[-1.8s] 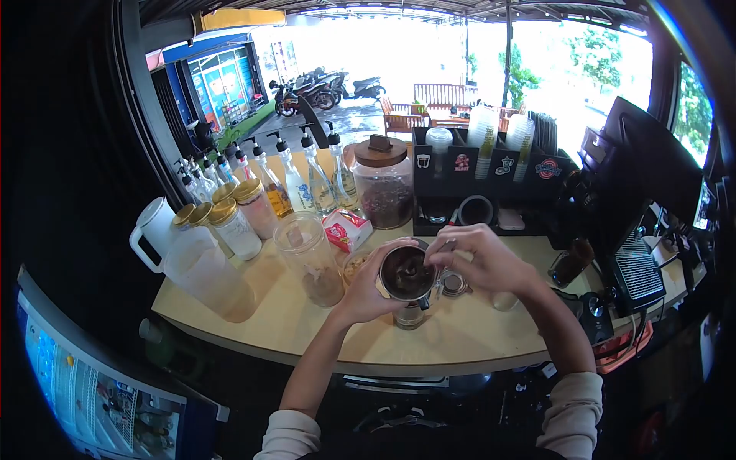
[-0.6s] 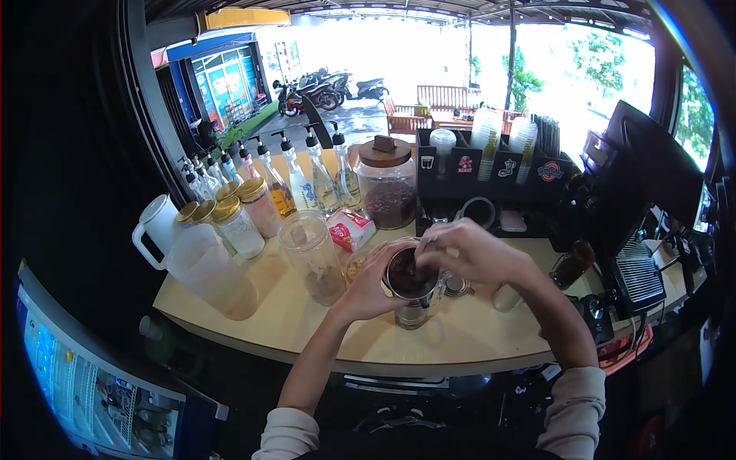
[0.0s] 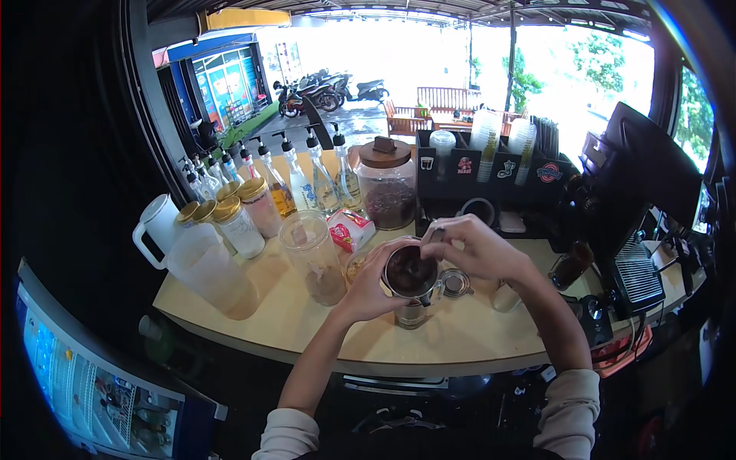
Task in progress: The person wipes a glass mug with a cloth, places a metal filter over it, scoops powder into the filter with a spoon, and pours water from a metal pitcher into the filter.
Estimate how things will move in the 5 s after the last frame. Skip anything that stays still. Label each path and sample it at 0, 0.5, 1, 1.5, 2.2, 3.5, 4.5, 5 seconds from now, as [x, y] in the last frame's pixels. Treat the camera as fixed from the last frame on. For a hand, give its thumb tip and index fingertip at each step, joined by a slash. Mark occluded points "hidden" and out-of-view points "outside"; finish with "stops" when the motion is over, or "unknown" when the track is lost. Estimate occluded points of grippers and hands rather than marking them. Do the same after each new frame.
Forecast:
metal spoon: [424, 256] [430, 246] [419, 265] [421, 273] [422, 275] [393, 248] [381, 250] [382, 250]
small metal pitcher: [507, 296] [507, 296] [507, 296] [507, 296] [507, 296] [509, 284] [446, 234] [442, 235]
left hand: [414, 301]/[411, 243] [416, 293]/[397, 239] [419, 290]/[398, 238] [416, 296]/[403, 239] [424, 302]/[405, 249] [396, 242]/[397, 237] [383, 243]/[384, 237] [385, 247]/[386, 240]
right hand: [427, 251]/[425, 252] [439, 233]/[434, 234] [435, 274]/[429, 258] [441, 291]/[423, 279] [428, 279]/[427, 268] [527, 274]/[526, 282] [460, 215]/[476, 217] [454, 218]/[474, 217]

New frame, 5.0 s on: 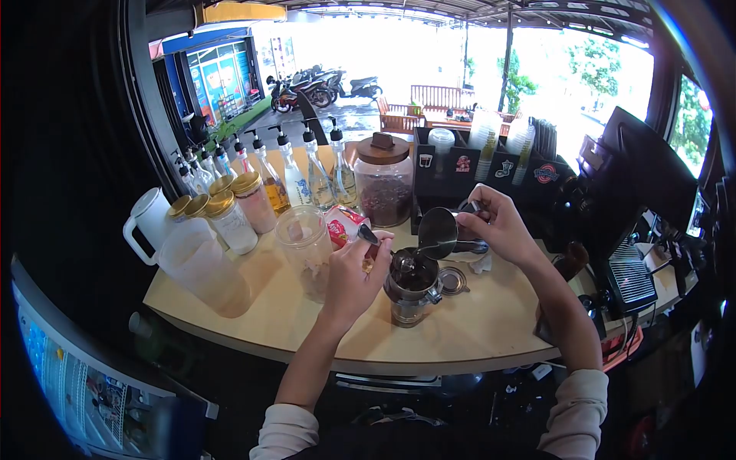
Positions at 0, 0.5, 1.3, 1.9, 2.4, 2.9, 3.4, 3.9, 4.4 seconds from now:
metal spoon: [384, 247] [383, 245] [378, 250] [386, 255] [395, 260] [385, 252] [397, 255] [446, 274] [427, 284]
small metal pitcher: [449, 233] [449, 234] [451, 226] [467, 232] [464, 234] [504, 271] [498, 288] [516, 288] [516, 288]
left hand: [388, 245]/[388, 237] [385, 243]/[385, 235] [378, 246]/[379, 238] [385, 249]/[387, 242] [398, 257]/[398, 251] [386, 248]/[388, 245] [401, 252]/[404, 247] [435, 276]/[442, 262] [427, 301]/[400, 254]
right hand: [458, 216]/[477, 215] [459, 218]/[479, 218] [462, 213]/[479, 211] [478, 218]/[495, 216] [475, 217]/[491, 218] [523, 257]/[531, 265] [519, 281]/[522, 286] [450, 279]/[444, 246] [438, 289]/[435, 278]

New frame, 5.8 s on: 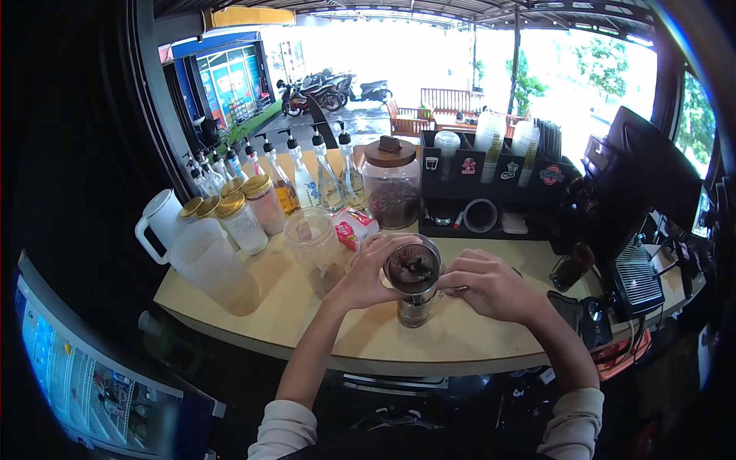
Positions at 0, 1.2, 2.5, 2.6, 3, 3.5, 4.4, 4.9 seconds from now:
metal spoon: [451, 287] [428, 261] [420, 256] [426, 252] [429, 254] [429, 252] [422, 255] [486, 274]
left hand: [412, 295]/[418, 240] [416, 302]/[422, 244] [416, 297]/[410, 241] [414, 296]/[407, 240] [420, 296]/[407, 239] [419, 295]/[413, 240] [420, 296]/[409, 243] [421, 287]/[401, 238]
right hand: [453, 294]/[444, 285] [436, 265]/[431, 260] [420, 254]/[425, 265] [427, 246]/[430, 259] [433, 248]/[435, 260] [431, 252]/[432, 257] [419, 259]/[422, 270] [497, 274]/[490, 272]

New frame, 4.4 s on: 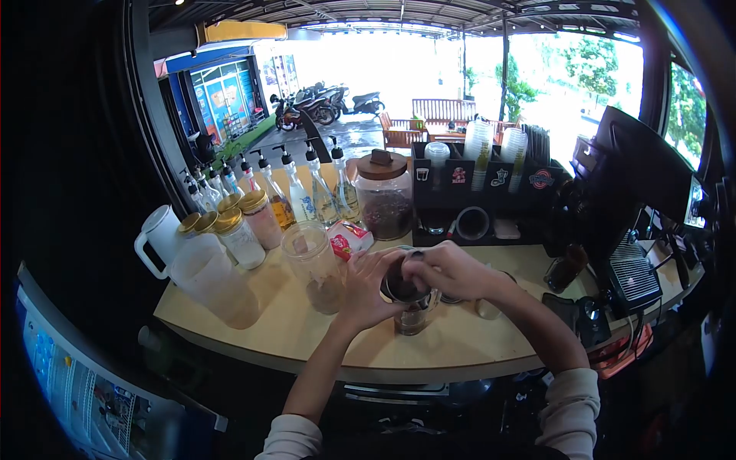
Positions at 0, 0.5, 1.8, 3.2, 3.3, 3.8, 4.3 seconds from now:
metal spoon: [414, 263] [478, 279] [453, 310] stops
small metal pitcher: [492, 301] [492, 301] [496, 292] [422, 234] [417, 234] [417, 230] [430, 232]
left hand: [414, 303]/[401, 252] [415, 294]/[394, 248] [421, 307]/[396, 266] stops
right hand: [411, 267]/[414, 278] [488, 278]/[482, 277] [523, 298]/[520, 295] [445, 226]/[462, 227] [439, 227]/[458, 228] [442, 221]/[460, 221] [458, 222]/[476, 222]

